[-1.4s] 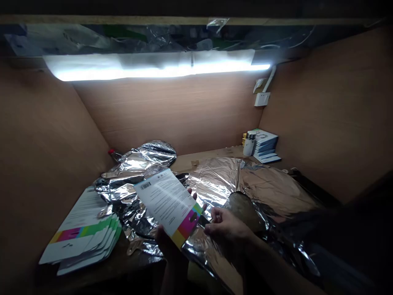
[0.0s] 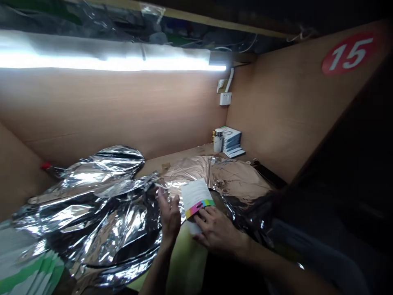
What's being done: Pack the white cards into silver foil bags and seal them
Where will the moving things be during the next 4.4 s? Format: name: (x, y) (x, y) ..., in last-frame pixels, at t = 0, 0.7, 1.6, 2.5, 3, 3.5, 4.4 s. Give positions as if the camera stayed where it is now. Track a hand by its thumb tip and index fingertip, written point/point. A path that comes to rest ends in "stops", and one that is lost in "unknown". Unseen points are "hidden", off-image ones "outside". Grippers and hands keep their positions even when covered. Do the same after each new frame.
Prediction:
white card pouch with rainbow stripe: (198, 202) (206, 192) (207, 198) (202, 197) stops
right hand: (192, 239)/(195, 222) (220, 236)/(210, 215) (215, 216)/(215, 213) (215, 220)/(211, 215) (212, 228)/(209, 214) (214, 226)/(210, 213) (214, 232)/(209, 216)

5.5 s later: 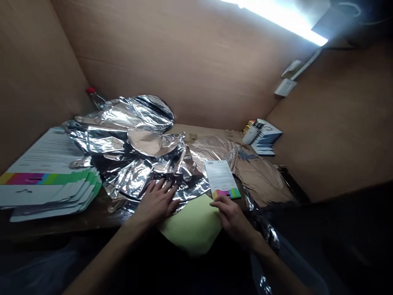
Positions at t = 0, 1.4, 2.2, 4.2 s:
white card pouch with rainbow stripe: (222, 179) (222, 179) (222, 169) (293, 124)
yellow-green paper sheet: (192, 225) (200, 211) (204, 199) (204, 199)
left hand: (179, 197)/(181, 183) (178, 202)/(180, 185) (178, 202)/(179, 185) (248, 221)/(255, 214)
right hand: (220, 209)/(208, 205) (203, 207)/(195, 207) (230, 176)/(230, 179) (299, 131)/(294, 133)

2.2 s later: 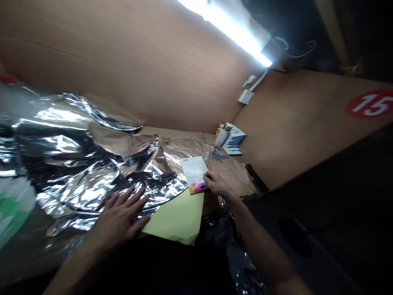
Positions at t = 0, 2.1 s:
white card pouch with rainbow stripe: (196, 174) (253, 129)
left hand: (149, 216)/(151, 196) (223, 221)/(229, 213)
right hand: (205, 179)/(205, 182) (258, 135)/(255, 136)

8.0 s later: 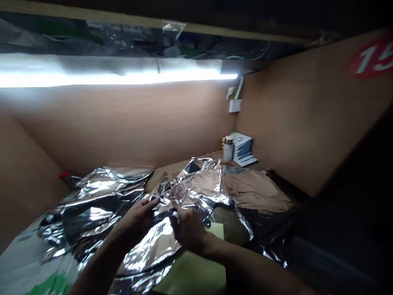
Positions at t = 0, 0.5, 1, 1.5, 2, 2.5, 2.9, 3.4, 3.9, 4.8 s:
silver foil balloon: (169, 215) (198, 184) (194, 190) (196, 189) (194, 194) (174, 225) (166, 228) (178, 232) (187, 259) (188, 245)
left hand: (158, 196)/(162, 203) (216, 199)/(210, 185) (186, 170)/(183, 169) (183, 179)/(179, 178) (191, 182)/(190, 186) (158, 196)/(159, 194) (189, 238)/(176, 220) (191, 252)/(182, 223) outside/(187, 287) (172, 254)/(165, 243)
right hand: (166, 223)/(169, 217) (209, 158)/(212, 154) (201, 175)/(203, 165) (200, 186)/(202, 172) (205, 189)/(204, 190) (181, 225)/(184, 210) (167, 204)/(164, 195) (200, 243)/(183, 225) (220, 280)/(209, 279) (201, 282)/(186, 250)

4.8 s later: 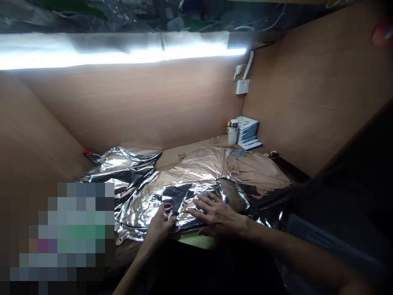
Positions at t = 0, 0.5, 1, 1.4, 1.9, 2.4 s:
silver foil balloon: (190, 208) (186, 207) (187, 204) (186, 200) (193, 195) (202, 240)
left hand: (177, 214)/(172, 207) (178, 230)/(178, 211) (169, 204)/(170, 213) (168, 196)/(167, 202) (195, 191)/(194, 195) (188, 208)/(186, 207)
right hand: (200, 232)/(189, 210) (207, 221)/(198, 217) (206, 192)/(208, 196) (205, 188)/(208, 192) (214, 179)/(218, 173) (209, 204)/(203, 204)

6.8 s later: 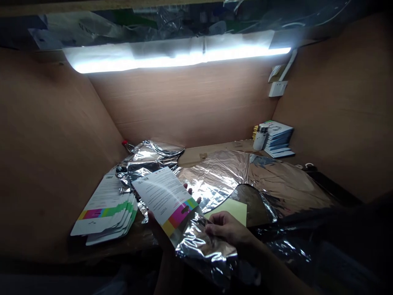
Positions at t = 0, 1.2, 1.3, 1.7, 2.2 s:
silver foil balloon: (204, 246) (215, 204) hidden hidden hidden
white card pouch with rainbow stripe: hidden (207, 192) (212, 200) (213, 208) (211, 207)
right hand: (207, 227)/(210, 231) (197, 232)/(207, 216) (202, 234)/(211, 218) (232, 251)/(222, 225) (232, 241)/(221, 223)

